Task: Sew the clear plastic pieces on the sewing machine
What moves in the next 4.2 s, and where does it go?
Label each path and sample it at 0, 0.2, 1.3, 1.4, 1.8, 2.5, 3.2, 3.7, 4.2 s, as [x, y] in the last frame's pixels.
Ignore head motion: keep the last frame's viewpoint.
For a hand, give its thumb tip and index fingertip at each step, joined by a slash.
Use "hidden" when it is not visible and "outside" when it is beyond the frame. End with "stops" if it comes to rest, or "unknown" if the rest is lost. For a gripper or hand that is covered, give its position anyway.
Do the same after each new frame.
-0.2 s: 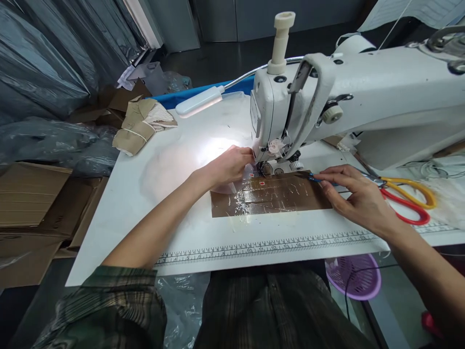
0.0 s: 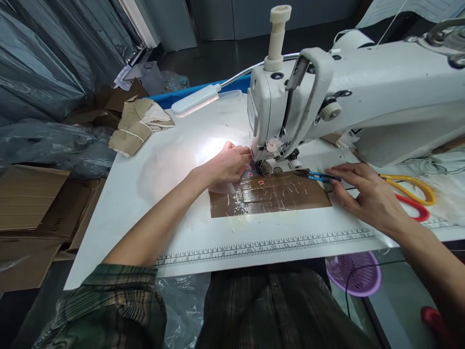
blue thread snips: [318, 175] [318, 176] [306, 181] [299, 184] [265, 175] [254, 174] [296, 183] stops
clear plastic piece with label: [238, 179] [236, 178] [238, 184] [239, 184] [239, 184] [238, 185] [238, 185] [233, 174] [236, 168]
left hand: [245, 168]/[250, 172] [248, 171]/[252, 168] [252, 181]/[247, 165] [252, 180]/[248, 165] [251, 175]/[247, 163] [245, 175]/[242, 162] [239, 178]/[238, 167] [231, 168]/[231, 156] [234, 156]/[235, 149]
right hand: [333, 185]/[323, 173] [328, 186]/[322, 168] [301, 186]/[300, 189] [290, 189]/[290, 187] [263, 173]/[264, 186] [253, 174]/[257, 183] [257, 185]/[250, 174] [239, 173]/[239, 177] [241, 174]/[236, 169]

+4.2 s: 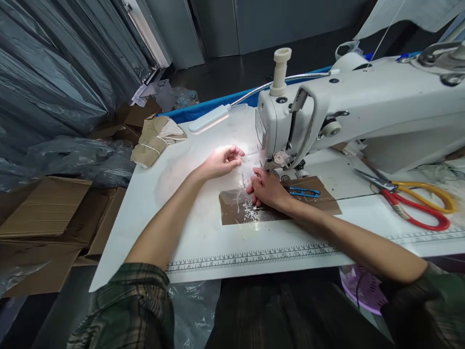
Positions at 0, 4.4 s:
left hand: [243, 166]/[244, 160] [245, 176]/[248, 173]
right hand: [250, 183]/[245, 178] [303, 147]/[300, 152]

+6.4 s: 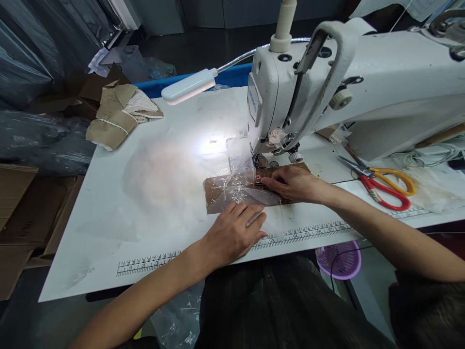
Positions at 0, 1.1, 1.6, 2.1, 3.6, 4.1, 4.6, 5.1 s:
clear plastic piece with label: [241, 179] [233, 167] [236, 165] [239, 182] [241, 184] [241, 182] stops
left hand: [266, 232]/[265, 218] [243, 187]/[244, 191] [252, 194]/[243, 192] [252, 165]/[250, 164] [245, 162]/[247, 165] [239, 156]/[245, 159] [221, 145]/[225, 140] [237, 147]/[238, 147]

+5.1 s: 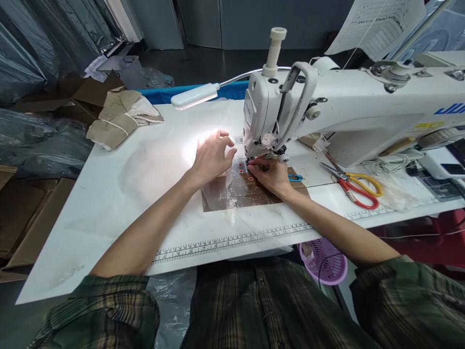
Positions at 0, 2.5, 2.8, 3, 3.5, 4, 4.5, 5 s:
clear plastic piece with label: [235, 180] [238, 167] [240, 174] [240, 175] [234, 181] [241, 176] stops
left hand: [233, 151]/[234, 151] [253, 183]/[252, 190] [264, 207]/[262, 213] [264, 208]/[261, 213] [236, 156]/[236, 157] [245, 179]/[240, 177] [244, 174]/[246, 164] [242, 172]/[247, 166]

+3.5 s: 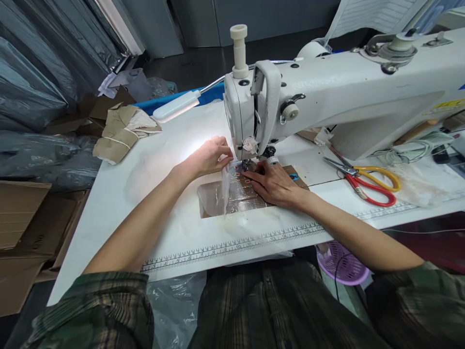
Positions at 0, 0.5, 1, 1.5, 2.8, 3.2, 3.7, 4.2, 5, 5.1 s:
clear plastic piece with label: [231, 184] [236, 179] [239, 178] [239, 181] [240, 177] stops
left hand: [230, 159]/[232, 160] [239, 183]/[236, 180] [239, 177]/[243, 166] [237, 175]/[243, 168] [240, 175]/[244, 176] stops
right hand: [253, 182]/[242, 174] [254, 198]/[240, 198] [255, 185]/[245, 178] [255, 185]/[244, 176] [251, 168]/[256, 166] [254, 169]/[252, 168] stops

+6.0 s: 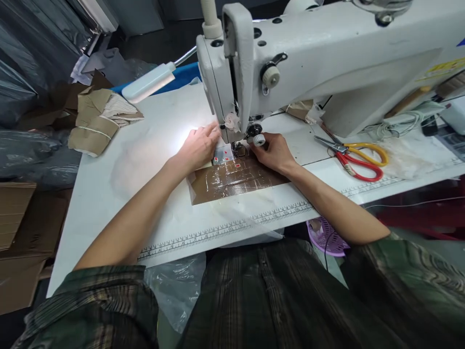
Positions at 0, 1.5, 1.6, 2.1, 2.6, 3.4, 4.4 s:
left hand: [214, 145]/[220, 144] [247, 196]/[243, 187] [254, 204]/[245, 188] [231, 177]/[229, 172] [235, 181]/[231, 169] stops
right hand: [252, 144]/[254, 152] [246, 165]/[238, 167] [244, 164]/[238, 166] [241, 176]/[232, 171] [239, 178]/[237, 176] [240, 179]/[239, 178] [240, 177]/[242, 176]

